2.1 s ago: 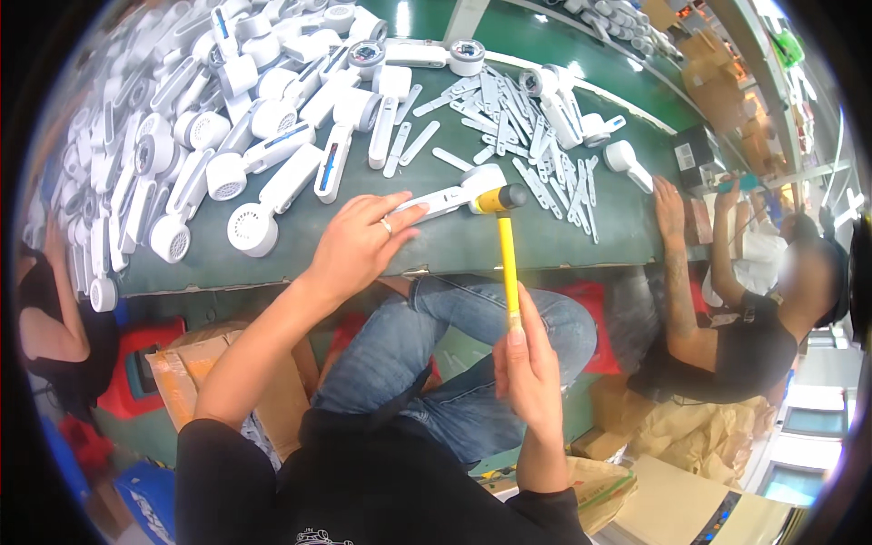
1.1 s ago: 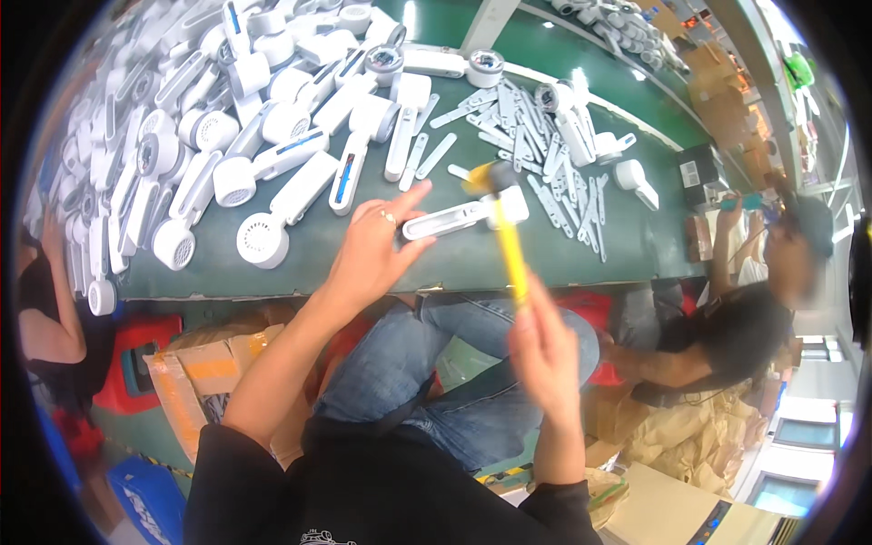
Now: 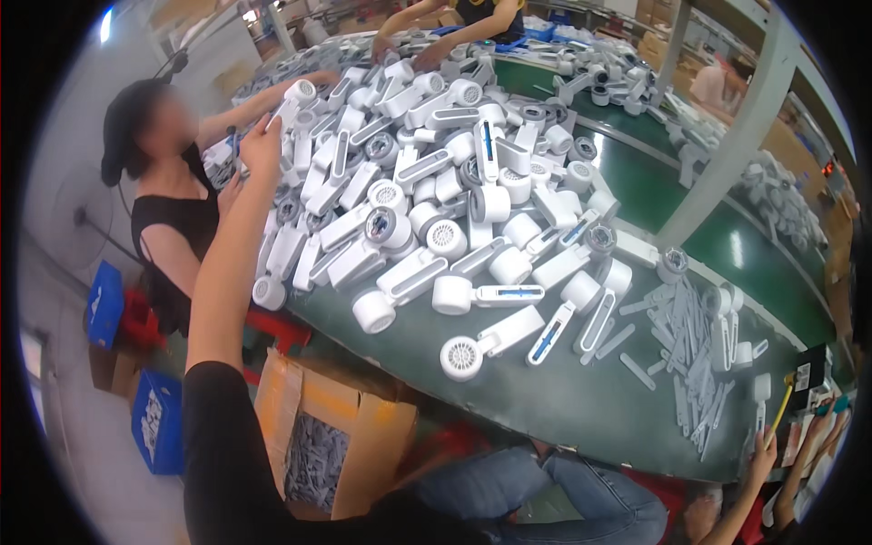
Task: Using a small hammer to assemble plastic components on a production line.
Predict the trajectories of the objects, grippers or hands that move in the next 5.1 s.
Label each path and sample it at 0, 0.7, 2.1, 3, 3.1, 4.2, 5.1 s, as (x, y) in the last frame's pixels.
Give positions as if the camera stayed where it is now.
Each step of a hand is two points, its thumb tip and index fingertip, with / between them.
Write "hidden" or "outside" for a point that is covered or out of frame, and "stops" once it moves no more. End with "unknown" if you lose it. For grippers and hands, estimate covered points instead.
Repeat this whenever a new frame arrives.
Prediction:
yellow mallet with black tip: (782, 409) (669, 391) (708, 409) (660, 399) (662, 398) (662, 400) (634, 480)
white handheld fan: (762, 405) (621, 419) (602, 414) (603, 414) (602, 414) (613, 415) (620, 421)
gray plastic cover strip: hidden hidden (662, 336) (622, 424) (621, 424) (624, 422) (632, 428)
left hand: (281, 120)/(268, 116) (359, 154)/(364, 131) (647, 334)/(649, 324) (605, 428)/(635, 383) (606, 427)/(633, 388) (611, 428)/(631, 427) (612, 425)/(629, 426)
right hand: (760, 435)/(764, 428) (653, 437)/(651, 442) (685, 419)/(673, 420) (635, 431)/(634, 429) (636, 431)/(635, 429) (635, 426)/(626, 425) (616, 526)/(639, 498)

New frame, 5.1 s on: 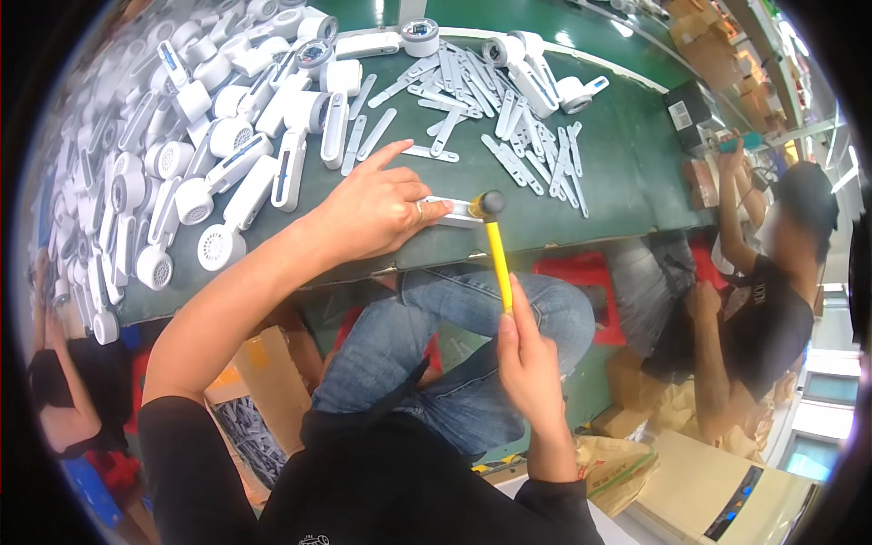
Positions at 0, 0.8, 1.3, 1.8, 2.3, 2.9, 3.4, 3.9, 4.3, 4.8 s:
yellow mallet with black tip: (499, 266) (530, 264) (494, 260) (484, 243) (446, 243) (592, 150) (598, 80) (677, 95) (464, 176) (484, 183)
white handheld fan: (436, 210) (444, 227) (418, 193) (420, 197) (412, 196) (419, 193) (424, 210) (404, 197) (74, 213) hidden
white handheld fan: (582, 93) (582, 93) (582, 93) (582, 93) (582, 93) (582, 93) (589, 109) (623, 102) (410, 212) (418, 213)
gray plastic cover strip: (454, 210) (461, 232) (398, 202) (402, 202) (384, 208) (386, 205) (395, 218) (388, 208) (72, 249) hidden
left hand: (427, 218)/(447, 210) (424, 223)/(449, 216) (373, 231)/(384, 200) (374, 227)/(385, 201) (378, 231)/(359, 155) (374, 230)/(365, 163) (373, 243)/(384, 207) (356, 245)/(366, 226) (83, 266)/(70, 260) (55, 203)/(53, 208)
right hand: (514, 328)/(522, 284) (527, 323)/(533, 283) (502, 331)/(509, 285) (475, 312)/(485, 262) (455, 318)/(461, 266) (548, 203)/(573, 182) (609, 110)/(602, 87) (651, 136)/(654, 125) (469, 231)/(468, 207) (475, 238)/(470, 211)

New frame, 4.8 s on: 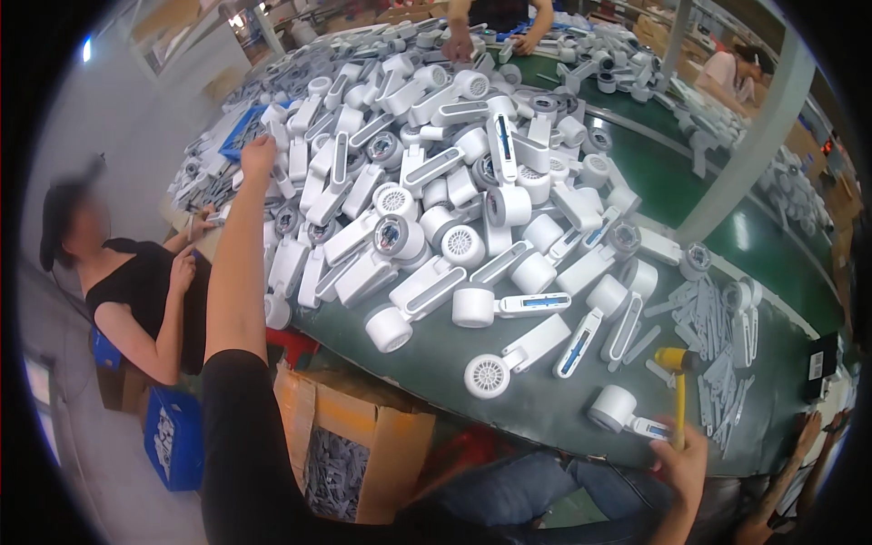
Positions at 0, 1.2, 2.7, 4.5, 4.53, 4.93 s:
yellow mallet with black tip: (680, 409) (725, 408) (676, 398) (670, 482) stops
white handheld fan: (629, 414) (610, 407) (610, 410) (628, 415) stops
gray plastic cover strip: hidden (679, 316) (631, 422) (648, 427) stops
left hand: (268, 138)/(263, 139) (667, 317)/(675, 308) (611, 431)/(638, 396) (624, 426)/(643, 426) stops
right hand: (652, 449)/(658, 424) (698, 422)/(694, 408) (649, 434)/(646, 423) (651, 523)/(665, 493) (647, 523)/(662, 494) (638, 525)/(657, 496)

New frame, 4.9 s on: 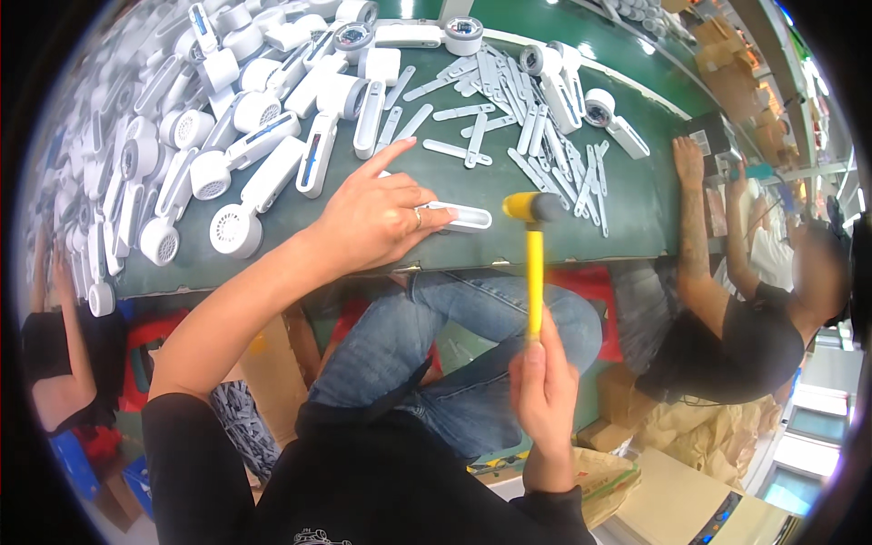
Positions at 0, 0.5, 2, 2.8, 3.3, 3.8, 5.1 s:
yellow mallet with black tip: (534, 279) (548, 283) (440, 262) (719, 164) (511, 172) (509, 204) (570, 171)
white handheld fan: (439, 214) (441, 236) (456, 204) (487, 214) (137, 152) (107, 64) hidden
white handheld fan: (614, 123) (614, 123) (614, 123) (673, 141) (431, 201) (436, 217) (422, 215)
gray plastic cover strip: (462, 217) (451, 258) (411, 212) (458, 216) (109, 206) hidden hidden
left hand: (431, 224)/(450, 217) (430, 235)/(453, 227) (399, 232)/(363, 144) (402, 245)/(418, 218) (111, 231)/(96, 212) (93, 80)/(86, 83) (483, 119)/(468, 111)
right hand: (520, 341)/(527, 297) (544, 333)/(541, 296) (470, 330)/(473, 278) (672, 175)/(680, 167) (504, 226)/(508, 209) (494, 250)/(498, 231) (539, 194)/(526, 177)

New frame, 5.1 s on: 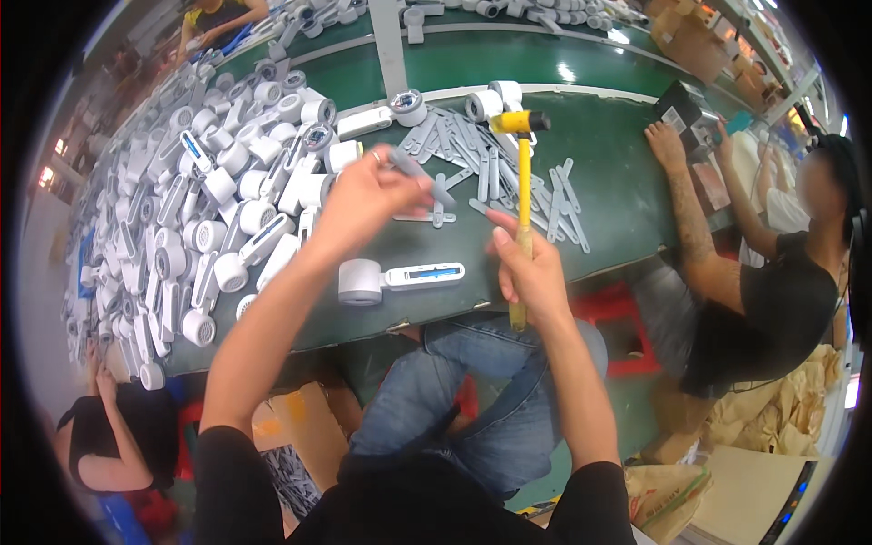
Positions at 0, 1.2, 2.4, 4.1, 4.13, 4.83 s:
yellow mallet with black tip: (523, 202) (426, 248) (502, 258) (465, 297) (466, 293) (440, 297)
white handheld fan: (399, 278) (397, 279) (413, 273) (400, 253) (399, 252) (390, 259)
gray plastic cover strip: (420, 177) (417, 276) (435, 271) (388, 266) (387, 264) (378, 270)
left hand: (426, 183)/(417, 178) (404, 289)/(398, 253) (415, 284)/(430, 273) (372, 297)/(373, 276) (367, 292)/(370, 272) (367, 293)/(363, 267)
right hand: (496, 232)/(488, 220) (442, 276)/(440, 267) (504, 294)/(500, 265) (482, 358)/(483, 312) (480, 357)/(481, 309) (449, 355)/(453, 304)

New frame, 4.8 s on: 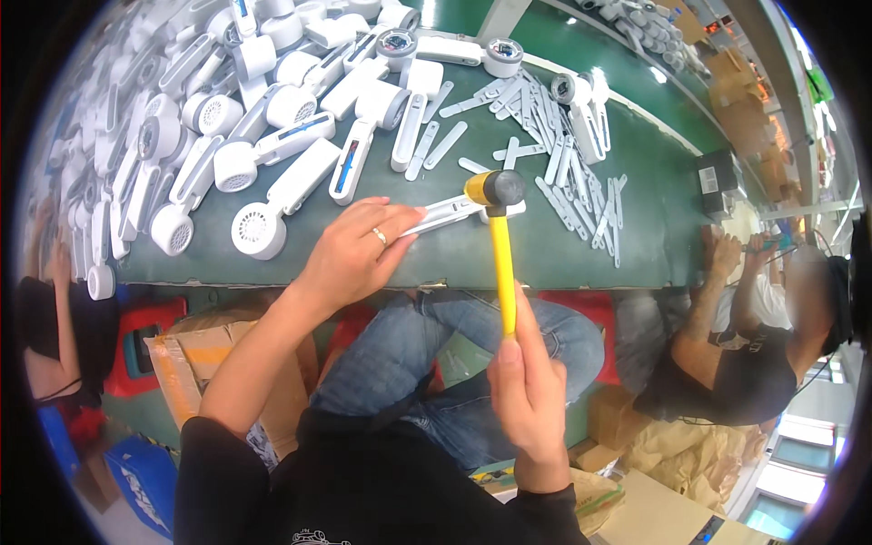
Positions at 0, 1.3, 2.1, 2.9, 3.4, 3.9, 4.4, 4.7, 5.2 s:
yellow mallet with black tip: (503, 270) (638, 120) (542, 191) (509, 192) (687, 271) (667, 243) (603, 199) (599, 198) (517, 194)
white handheld fan: (599, 104) (596, 107) (458, 220) (468, 230) (474, 232) (474, 232) (474, 232) (474, 232) (452, 227)
gray plastic cover strip: hidden hidden hidden hidden hidden (552, 209) (550, 199) (511, 209) (475, 233)
right hand: (499, 334)/(511, 280) (612, 138)/(620, 145) (503, 245)/(509, 226) (494, 251)/(499, 229) (665, 254)/(660, 251) (640, 239)/(633, 236) (559, 224)/(548, 213) (545, 227)/(535, 220) (503, 240)/(503, 238)

